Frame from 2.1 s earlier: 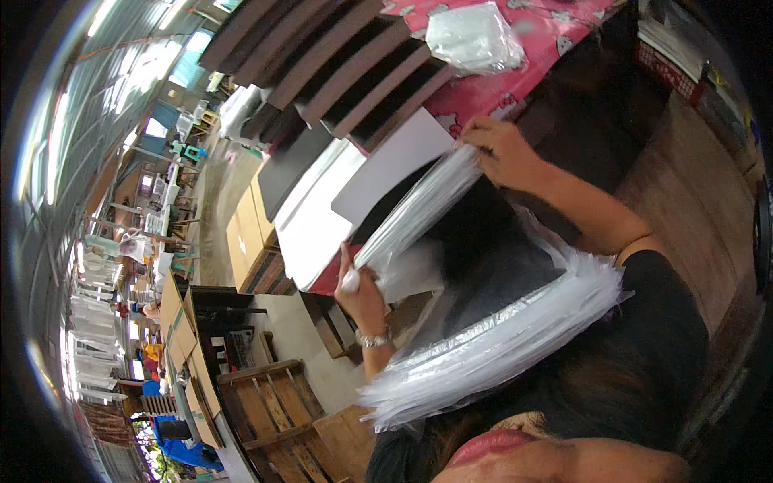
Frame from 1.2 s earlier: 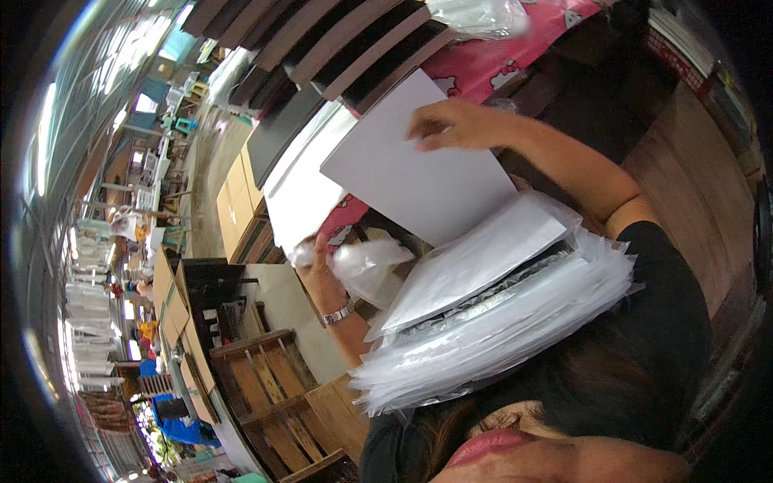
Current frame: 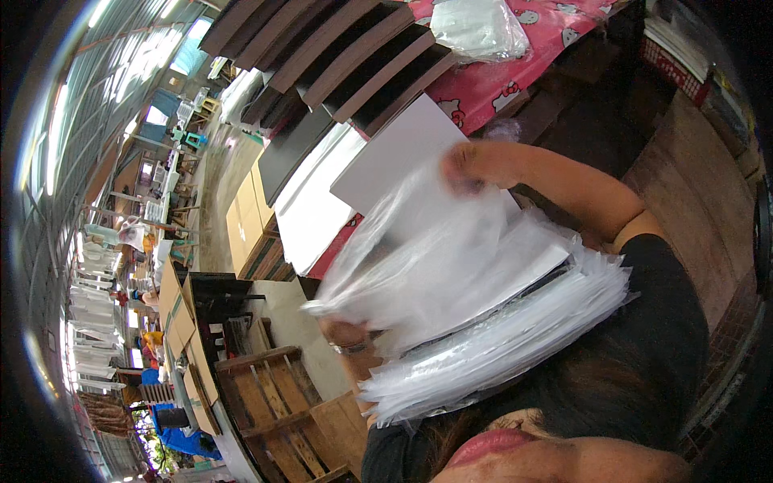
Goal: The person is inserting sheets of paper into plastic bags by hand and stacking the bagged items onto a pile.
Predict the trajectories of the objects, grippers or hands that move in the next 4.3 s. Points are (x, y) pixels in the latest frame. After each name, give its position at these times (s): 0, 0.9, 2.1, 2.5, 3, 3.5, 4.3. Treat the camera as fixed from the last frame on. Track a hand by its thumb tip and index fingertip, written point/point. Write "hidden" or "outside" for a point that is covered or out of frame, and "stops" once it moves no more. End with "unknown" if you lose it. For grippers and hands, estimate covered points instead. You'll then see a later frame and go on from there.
bunch of clear plastic bags: (362, 302) (385, 260) (396, 261) (386, 243) (405, 238) (401, 284) (372, 278)
black and white paper sheet: (405, 163) (436, 194) (499, 270) stops
clear plastic bag: (405, 242) (394, 180) (498, 273) stops
clear plastic bag: hidden hidden hidden hidden hidden (439, 213) (424, 220)
left hand: (346, 317)/(350, 296) (326, 235)/(325, 219) (389, 250)/(385, 240) (352, 225)/(346, 208) (367, 222)/(363, 217) (354, 284)/(370, 279) (346, 275)/(361, 248)
right hand: (446, 183)/(457, 193) (437, 115)/(425, 102) (454, 194)/(442, 174) (376, 206)/(372, 198) (361, 186)/(368, 191) (442, 149)/(444, 170) (477, 155)/(461, 154)

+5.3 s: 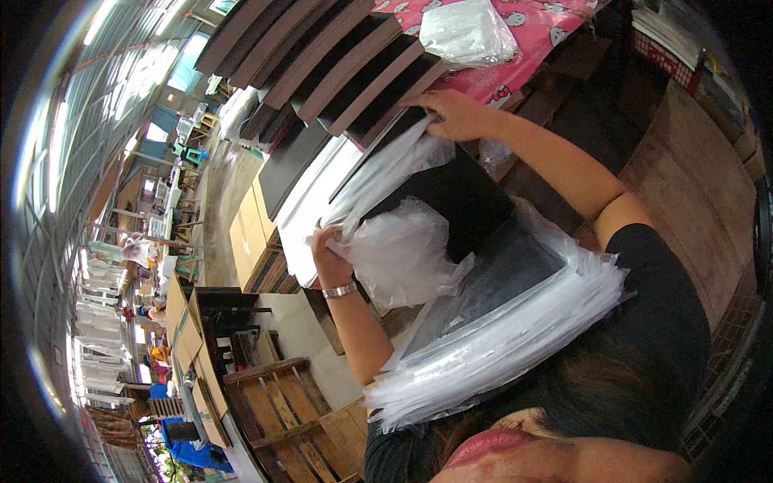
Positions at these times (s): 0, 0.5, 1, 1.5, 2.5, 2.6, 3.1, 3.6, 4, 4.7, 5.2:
bunch of clear plastic bags: (399, 254) (402, 257) (410, 292) (408, 322) (389, 248) (399, 239) (395, 244) (389, 302) (360, 298) (394, 260) (397, 276)
black and white paper sheet: (441, 193) (439, 192) (446, 222) (465, 263) (472, 273) stops
black and white paper sheet: hidden hidden (425, 172) (425, 172) (425, 172) (425, 172) (425, 172) (425, 172) (425, 172) (420, 200) (436, 243)
clear plastic bag: (386, 175) (394, 173) (441, 217) (459, 262) (472, 273) stops
clear plastic bag: hidden hidden hidden hidden hidden hidden hidden (416, 233) (396, 251) (395, 187) (435, 241)
left hand: (324, 227)/(323, 218) (344, 227)/(323, 208) (371, 257)/(377, 259) (374, 279)/(378, 285) (358, 228)/(345, 217) (363, 226)/(349, 215) (364, 241)/(364, 235) (346, 298)/(360, 294) (346, 317)/(350, 305) (349, 228)/(329, 210) (391, 281)/(391, 278)
right hand: (431, 125)/(406, 104) (438, 129)/(411, 103) (488, 165)/(475, 159) (494, 192)/(486, 194) (363, 204)/(373, 204) (356, 195)/(362, 193) (369, 213)/(372, 209) (436, 199)/(440, 209) (450, 206)/(457, 208) (436, 130)/(419, 110) (503, 196)/(489, 191)

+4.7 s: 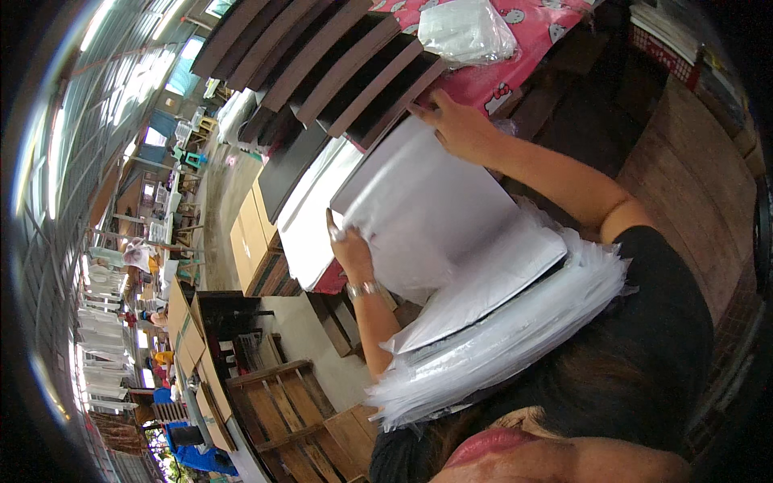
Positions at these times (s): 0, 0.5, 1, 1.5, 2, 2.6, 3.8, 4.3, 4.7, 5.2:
bunch of clear plastic bags: (399, 260) (402, 276) (405, 290) (398, 252) (403, 240) (422, 294) (411, 262) (403, 274) (393, 275) (379, 276)
black and white paper sheet: (429, 199) (445, 244) (491, 273) (491, 273) (491, 273) (491, 273) (491, 273) (491, 273) hidden hidden
black and white paper sheet: hidden (418, 179) (418, 179) (418, 179) (418, 179) (418, 179) (444, 190) (458, 217) (466, 244) (473, 278)
clear plastic bag: (405, 187) (445, 243) (491, 275) (491, 275) (491, 275) (491, 275) (491, 275) (491, 275) hidden hidden
clear plastic bag: hidden hidden hidden hidden hidden (445, 228) (400, 178) (423, 204) (460, 241) (473, 278)
left hand: (352, 227)/(332, 209) (396, 281)/(395, 277) (384, 277)/(381, 276) (371, 231)/(359, 205) (369, 223)/(356, 223) (401, 298)/(403, 285) (337, 239)/(338, 231) (357, 258)/(354, 257) (411, 266)/(412, 267) (364, 277)/(354, 262)
right hand: (442, 127)/(424, 106) (510, 194)/(495, 190) (500, 245)/(487, 248) (393, 216)/(368, 186) (381, 203)/(383, 197) (462, 189)/(458, 205) (447, 124)/(414, 91) (474, 149)/(453, 128) (526, 203)/(520, 206) (504, 267)/(493, 263)

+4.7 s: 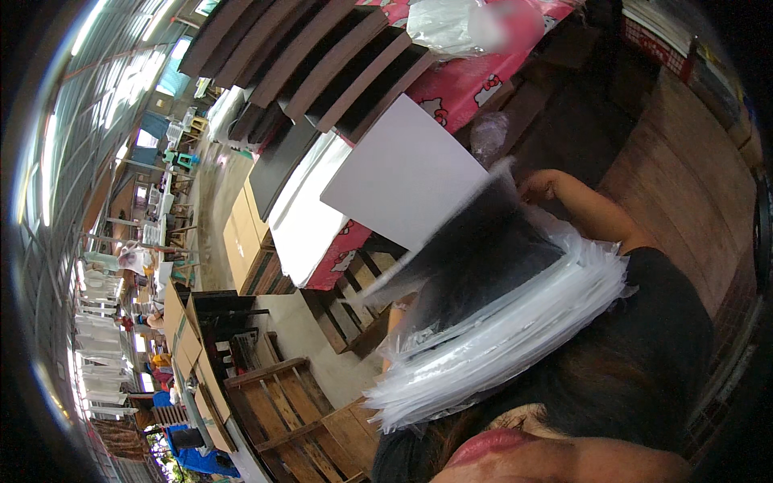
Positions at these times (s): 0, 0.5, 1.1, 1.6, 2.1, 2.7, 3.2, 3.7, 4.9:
bunch of clear plastic bags: (381, 277) (368, 278) (397, 248) (400, 256) (369, 322) (405, 286) (364, 256) (377, 295) (403, 235)
black and white paper sheet: (453, 242) (461, 275) (467, 271) (467, 271) (467, 271) (467, 271) (467, 271) (467, 271) hidden
black and white paper sheet: (401, 171) (401, 171) (401, 171) (401, 171) (401, 171) (401, 171) (414, 203) (416, 228) (464, 273)
black and white paper sheet: hidden hidden hidden hidden hidden hidden hidden (379, 169) (399, 176)
clear plastic bag: (447, 239) (461, 275) (465, 272) (465, 272) (465, 272) (465, 272) (465, 272) (465, 272) hidden
clear plastic bag: hidden hidden hidden hidden (404, 274) (437, 228) (370, 178) (409, 225) (464, 273)
left hand: (400, 267)/(401, 268) (352, 280)/(342, 266) (359, 229)/(347, 217) (351, 241)/(351, 232) (381, 311)/(388, 293) (376, 303)/(388, 287) (312, 238)/(310, 224) (345, 282)/(343, 274) (418, 227)/(414, 213)
right hand: (512, 197)/(506, 200) (491, 262)/(481, 258) (368, 210)/(356, 199) (388, 233)/(392, 237) (456, 207)/(437, 199) (446, 172)/(444, 176) (417, 113)/(391, 97) (458, 162)/(441, 155) (490, 268)/(471, 267)

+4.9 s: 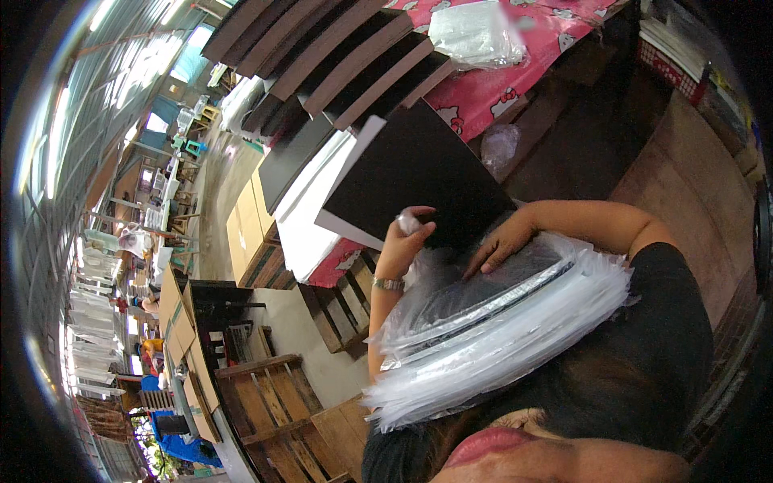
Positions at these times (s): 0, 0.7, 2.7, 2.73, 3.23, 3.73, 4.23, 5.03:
bunch of clear plastic bags: (413, 235) (400, 232) (367, 302) (384, 301) (391, 250) (384, 292) (387, 274) (394, 235)
black and white paper sheet: (471, 278) (497, 270) (497, 270) (497, 270) (497, 270) (497, 270) (497, 270) hidden
black and white paper sheet: (417, 175) (399, 168) (399, 168) (399, 168) (445, 197) (457, 229) (461, 272) (477, 274)
clear plastic bag: (471, 278) (491, 273) (491, 273) (491, 273) (491, 273) (491, 273) hidden hidden
clear plastic bag: hidden hidden (403, 250) (415, 226) (383, 168) (424, 216) (461, 272) (477, 274)
left hand: (429, 229)/(426, 215) (370, 211)/(365, 204) (362, 317)/(364, 297) (380, 315)/(381, 296) (326, 219)/(315, 210) (341, 265)/(341, 257) (407, 281)/(404, 279) (370, 223)/(360, 200)
right hand: (497, 276)/(477, 274) (381, 197)/(385, 190) (462, 203)/(447, 204) (455, 179)/(438, 178) (425, 124)/(405, 103) (488, 162)/(461, 148) (519, 206)/(519, 201) (393, 196)/(376, 176)

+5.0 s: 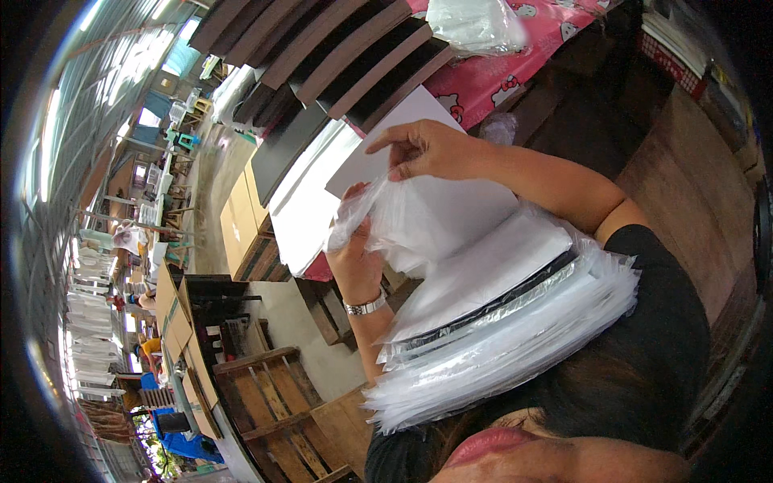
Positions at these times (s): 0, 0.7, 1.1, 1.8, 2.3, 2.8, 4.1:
bunch of clear plastic bags: (393, 227) (394, 237) (396, 228) (395, 306) (420, 273) (383, 247) (371, 273)
black and white paper sheet: (435, 191) (435, 191) (435, 191) (435, 191) (435, 191) (428, 186) (469, 281)
clear plastic bag: hidden hidden (387, 197) (426, 240) (450, 208) (403, 173) (468, 285)
left hand: (368, 215)/(356, 191) (376, 217)/(368, 210) (371, 210)/(364, 217) (399, 308)/(399, 293) (425, 289)/(422, 274) (327, 210)/(322, 201) (366, 271)/(361, 249)
right hand: (391, 186)/(373, 165) (376, 195)/(384, 192) (364, 150)/(370, 154) (455, 190)/(456, 195) (468, 130)/(446, 115) (431, 111)/(407, 81) (498, 259)/(488, 254)

